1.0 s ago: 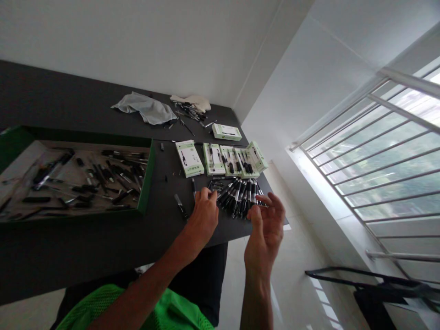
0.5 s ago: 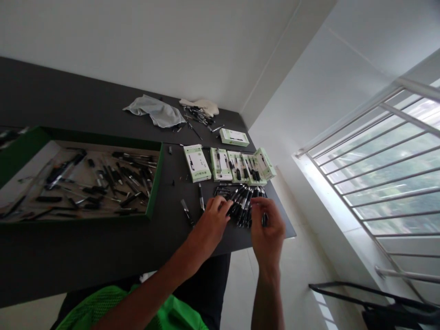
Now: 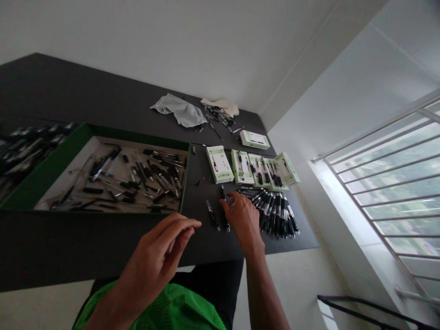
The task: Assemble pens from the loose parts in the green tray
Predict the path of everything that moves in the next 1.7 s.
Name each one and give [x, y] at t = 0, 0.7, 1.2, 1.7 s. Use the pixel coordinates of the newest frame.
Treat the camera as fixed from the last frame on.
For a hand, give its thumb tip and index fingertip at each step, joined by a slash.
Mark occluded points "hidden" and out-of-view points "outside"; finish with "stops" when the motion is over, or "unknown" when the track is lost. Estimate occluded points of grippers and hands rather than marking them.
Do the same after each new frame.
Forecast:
left hand: [190, 231]/[202, 227] [68, 182]/[81, 179] [91, 176]/[102, 173] [123, 186]/[128, 185]
right hand: [225, 200]/[227, 197] [223, 198]/[223, 198] [223, 204]/[223, 203] [226, 211]/[224, 210]

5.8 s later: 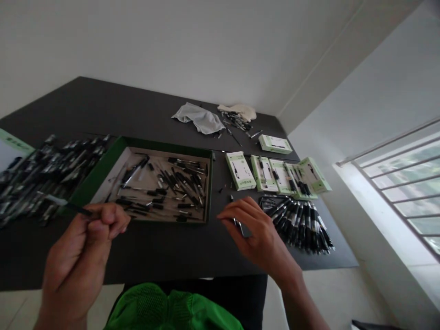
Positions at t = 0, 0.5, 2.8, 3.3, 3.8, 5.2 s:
black pen refill with grey tip: hidden [14, 202] hidden [41, 189] hidden [195, 241]
right hand: [224, 218]/[219, 219] [183, 184]/[184, 182] [146, 165]/[142, 166] [178, 198]/[181, 196] [181, 205]/[180, 206] [235, 242]/[222, 240]

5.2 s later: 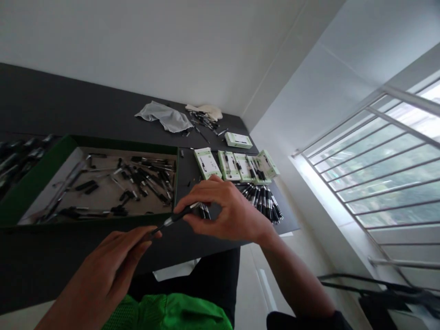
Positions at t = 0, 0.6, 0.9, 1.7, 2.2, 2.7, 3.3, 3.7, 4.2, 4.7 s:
black pen refill with grey tip: [159, 228] [172, 239] [179, 239] [185, 239] [201, 240] [190, 230] [193, 202] [196, 205] stops
clear pen barrel with black grip: [186, 212] [190, 232] [198, 232] [200, 237] [212, 238] [186, 239] hidden hidden hidden [192, 220]
black pen refill with grey tip: hidden hidden hidden hidden hidden hidden hidden [247, 168] [209, 204] [177, 212]
left hand: [148, 246]/[158, 232] [160, 250]/[166, 238] [174, 247]/[179, 237] [179, 243]/[187, 235] [195, 247]/[197, 236] [196, 231]/[192, 225] [190, 226]/[192, 206] [216, 223]/[216, 204] [211, 216]/[214, 211] [180, 223]/[185, 217]
right hand: [188, 215]/[176, 215] [189, 241]/[180, 232] [189, 239]/[193, 236] [198, 240]/[207, 248] [210, 232]/[225, 251] [237, 197]/[237, 209] [252, 169]/[251, 169] [246, 180]/[243, 177] [243, 173]/[241, 174] [245, 163]/[244, 166]

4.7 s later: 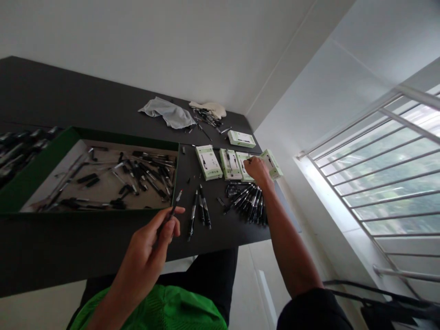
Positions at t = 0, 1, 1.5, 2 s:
black pen refill with grey tip: [174, 207] [151, 234] [149, 240] [46, 222]
clear pen barrel with black grip: hidden [192, 229] [191, 232] [193, 197]
left hand: [176, 218]/[182, 212] [160, 231]/[156, 249] [161, 235]/[157, 254] [72, 220]/[74, 218]
right hand: [247, 161]/[246, 165] [185, 248]/[186, 230] [185, 247]/[187, 233] [176, 194]/[176, 194]

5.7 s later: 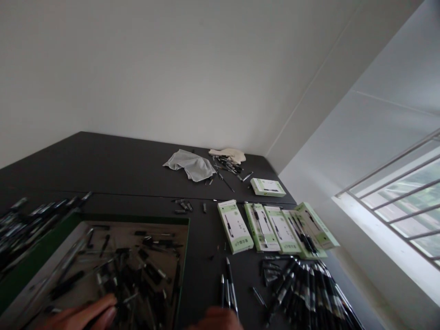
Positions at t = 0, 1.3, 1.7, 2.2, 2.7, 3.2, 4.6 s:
small clear pen tip piece: hidden hidden [241, 144] [239, 224] hidden hidden hidden

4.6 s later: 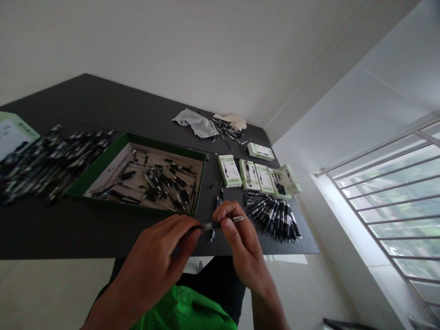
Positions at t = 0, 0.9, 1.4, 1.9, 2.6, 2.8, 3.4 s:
black pen refill with grey tip: [205, 226] hidden hidden hidden hidden [215, 199] [219, 196]
clear pen barrel with black grip: [227, 221] [191, 234] hidden hidden hidden [212, 213] [217, 204]
left hand: [198, 232]/[204, 228] [177, 230]/[192, 224] [177, 205]/[190, 199] [190, 218]/[203, 211] [206, 223]/[214, 199] [213, 222]/[221, 199] [227, 230]/[235, 210]
right hand: [224, 217]/[216, 223] [201, 234]/[199, 239] unknown

